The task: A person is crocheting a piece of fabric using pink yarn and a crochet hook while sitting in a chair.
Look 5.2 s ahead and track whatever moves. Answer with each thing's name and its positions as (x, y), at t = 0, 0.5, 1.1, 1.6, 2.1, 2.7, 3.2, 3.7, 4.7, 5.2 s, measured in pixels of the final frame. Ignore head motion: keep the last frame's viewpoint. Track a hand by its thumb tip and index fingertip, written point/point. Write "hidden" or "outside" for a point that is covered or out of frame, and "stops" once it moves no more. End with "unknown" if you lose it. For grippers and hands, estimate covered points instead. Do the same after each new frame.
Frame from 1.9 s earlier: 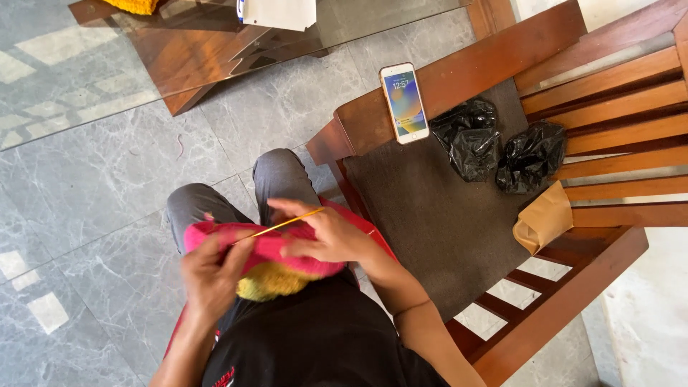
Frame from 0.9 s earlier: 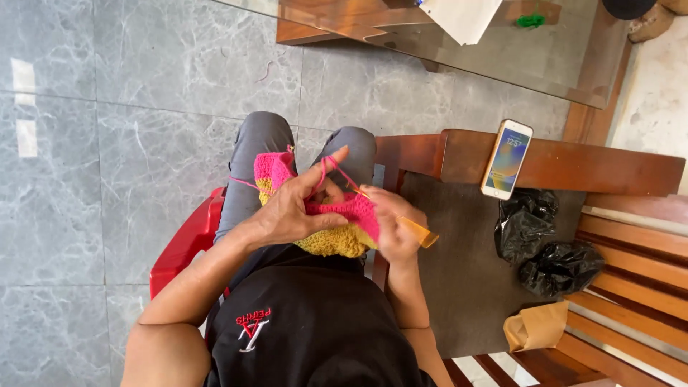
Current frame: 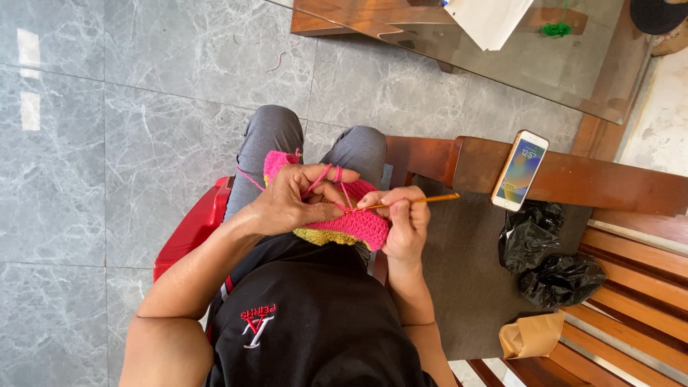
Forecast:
pink and yellow crocheted piece: (331, 218) (328, 196) (327, 200) (337, 210) (336, 197) (328, 193) (329, 193) (331, 199) stops
gold crochet hook: (403, 202) (379, 220) (391, 204) (402, 203) (394, 232) (391, 224) (393, 217) (421, 226) (403, 223) (402, 226)
left hand: (345, 217)/(359, 178) (364, 210)/(368, 158) (363, 209)/(363, 188) (319, 190)/(324, 205) (371, 211)/(357, 145) (360, 211)/(360, 153) (361, 212)/(362, 158) (357, 212)/(357, 175) (370, 205)/(354, 136) (361, 217)/(366, 152)
right hand: (407, 200)/(391, 200) (367, 213)/(368, 212) (393, 201)/(381, 200) (402, 202)/(387, 206) (378, 217)/(380, 210) (382, 211)/(375, 210) (390, 215)/(380, 205) (424, 227)/(409, 222) (392, 213)/(390, 205) (395, 223)/(387, 215)

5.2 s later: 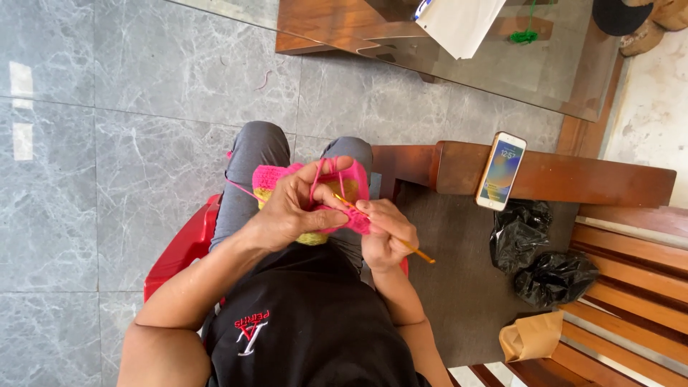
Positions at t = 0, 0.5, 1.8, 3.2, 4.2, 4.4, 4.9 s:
pink and yellow crocheted piece: (317, 202) (322, 208) (324, 211) (316, 208) (326, 210) (322, 205) (324, 217)
gold crochet hook: (385, 228) (400, 247) (388, 262) (387, 217) (404, 239) (378, 233) (397, 207)
left hand: (345, 221)/(346, 159) (338, 226)/(350, 171) (354, 231)/(355, 170) (364, 233)/(369, 180) (363, 234)/(344, 149) (360, 244)/(344, 161) (341, 232)/(350, 165)
right hand: (378, 226)/(370, 218) (398, 250)/(389, 237) (373, 260)/(377, 248) (391, 214)/(381, 215) (394, 223)/(378, 218) (371, 224)/(368, 217) (403, 203)/(392, 202)

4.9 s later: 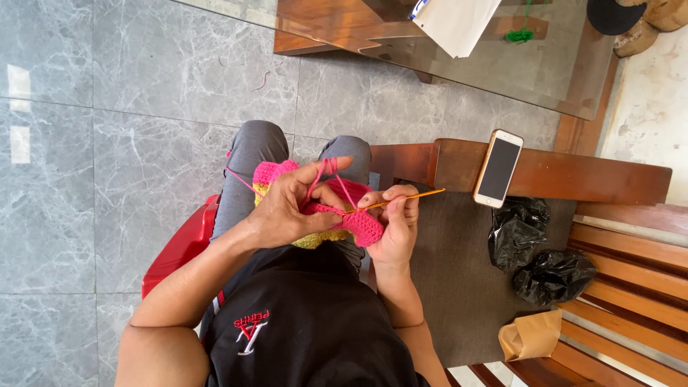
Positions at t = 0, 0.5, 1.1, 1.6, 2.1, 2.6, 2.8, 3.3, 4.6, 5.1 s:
pink and yellow crocheted piece: (325, 210) (323, 202) (324, 206) (334, 217) (337, 200) (338, 199) (326, 191) (335, 204) (334, 197) (334, 189)
gold crochet hook: (398, 200) (394, 248) (412, 245) (401, 209) (408, 231) (401, 228) (387, 225) (409, 221) (392, 220) (378, 216)
left hand: (342, 223)/(350, 157) (343, 211)/(350, 164) (350, 219)/(357, 185) (333, 202)/(308, 211) (369, 220)/(360, 152) (353, 233)/(350, 153) (367, 228)/(360, 162) (351, 215)/(355, 166) (364, 215)/(356, 157) (372, 210)/(359, 154)
right hand: (403, 196)/(392, 195) (369, 234)/(368, 230) (411, 237)/(397, 231) (407, 206)/(394, 208) (403, 213)/(389, 212) (393, 225)/(388, 216) (364, 214)/(369, 207) (406, 220)/(394, 214) (386, 217)/(383, 210) (370, 211)/(373, 211)

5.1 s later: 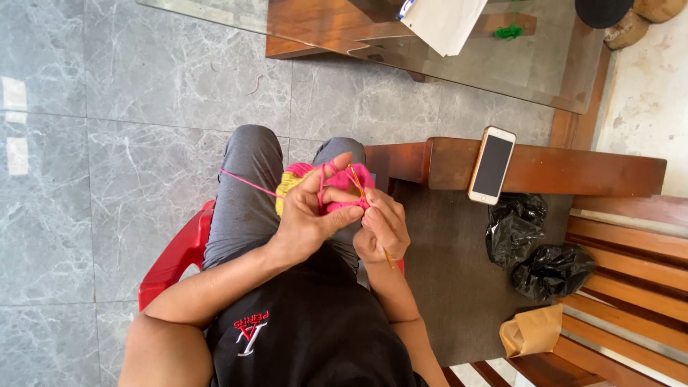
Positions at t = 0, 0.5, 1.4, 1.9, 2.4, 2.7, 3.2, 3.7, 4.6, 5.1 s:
pink and yellow crocheted piece: (326, 191) (327, 201) (316, 190) (332, 238) (312, 241) (312, 221) (310, 205) (311, 201) (310, 215) (306, 203)
gold crochet hook: (371, 217) (399, 238) (380, 198) (404, 242) (386, 201) (382, 242) (387, 184) (352, 216) (364, 227) (366, 219)
left hand: (365, 212)/(350, 156) (348, 212)/(348, 174) (362, 211)/(357, 186) (298, 252)/(292, 256) (322, 261)/(299, 152) (329, 226)/(319, 152) (326, 204)/(312, 130) (337, 203)/(312, 132) (339, 208)/(316, 146) (333, 207)/(322, 143)
right hand: (362, 213)/(365, 212) (402, 241)/(394, 231) (392, 198)/(377, 197) (383, 230)/(371, 236) (387, 191)/(377, 197) (378, 232)/(376, 230) (400, 179)/(387, 180) (345, 214)/(341, 214) (357, 221)/(355, 216) (359, 216)/(354, 209)

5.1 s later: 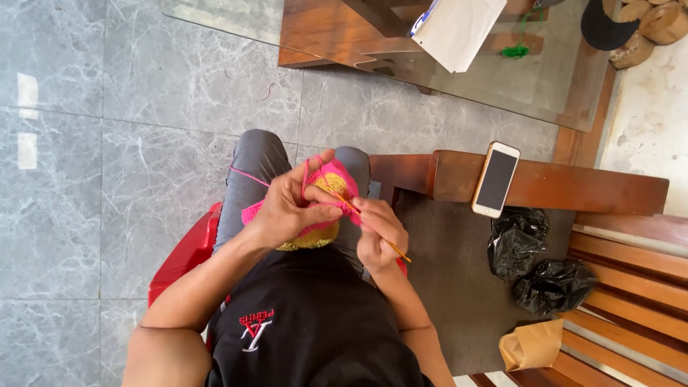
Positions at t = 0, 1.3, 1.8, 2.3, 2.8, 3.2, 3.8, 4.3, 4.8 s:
gold crochet hook: (371, 226) (374, 237) (384, 215) (385, 199) (367, 235) (380, 210) (393, 231) (369, 235) (370, 220)
left hand: (339, 213)/(330, 151) (328, 216)/(336, 170) (337, 221)/(345, 174) (294, 182)/(287, 211) (337, 225)/(331, 164) (336, 230)/(339, 172) (336, 220)/(337, 180) (341, 229)/(344, 185) (347, 228)/(349, 194)
right hand: (365, 223)/(360, 215) (375, 241)/(370, 231) (393, 216)/(382, 213) (395, 193)/(384, 196) (354, 223)/(349, 219) (394, 207)/(382, 206) (395, 227)/(386, 227) (363, 237)/(360, 228) (377, 218)/(364, 217)

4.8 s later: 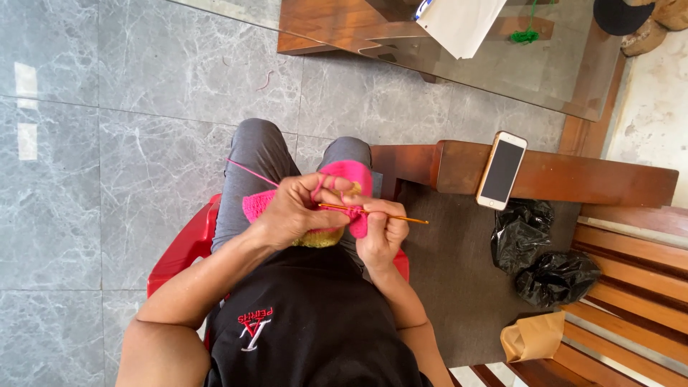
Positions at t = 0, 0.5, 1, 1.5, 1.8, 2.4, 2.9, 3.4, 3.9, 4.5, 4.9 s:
gold crochet hook: (374, 213) (381, 210) (372, 221) (399, 240) (398, 227) (381, 231) (399, 237) (390, 213) (385, 203) (392, 202) (395, 212)
left hand: (350, 221)/(352, 186) (296, 211)/(333, 150) (363, 220)/(322, 137) (345, 221)/(337, 146) (348, 219)/(341, 149) (342, 214)/(335, 146) (332, 232)/(355, 176) (346, 221)/(348, 161) (352, 220)/(347, 154) (338, 233)/(353, 173) (346, 227)/(355, 171)
right hand: (381, 211)/(368, 210) (393, 206)/(381, 208) (361, 211)/(363, 207) (405, 241)/(394, 232) (400, 223)/(386, 221) (387, 238)/(378, 227) (408, 242)/(394, 235) (401, 213)/(386, 211) (400, 202)/(388, 203) (398, 198)/(387, 200) (401, 206)/(391, 208)

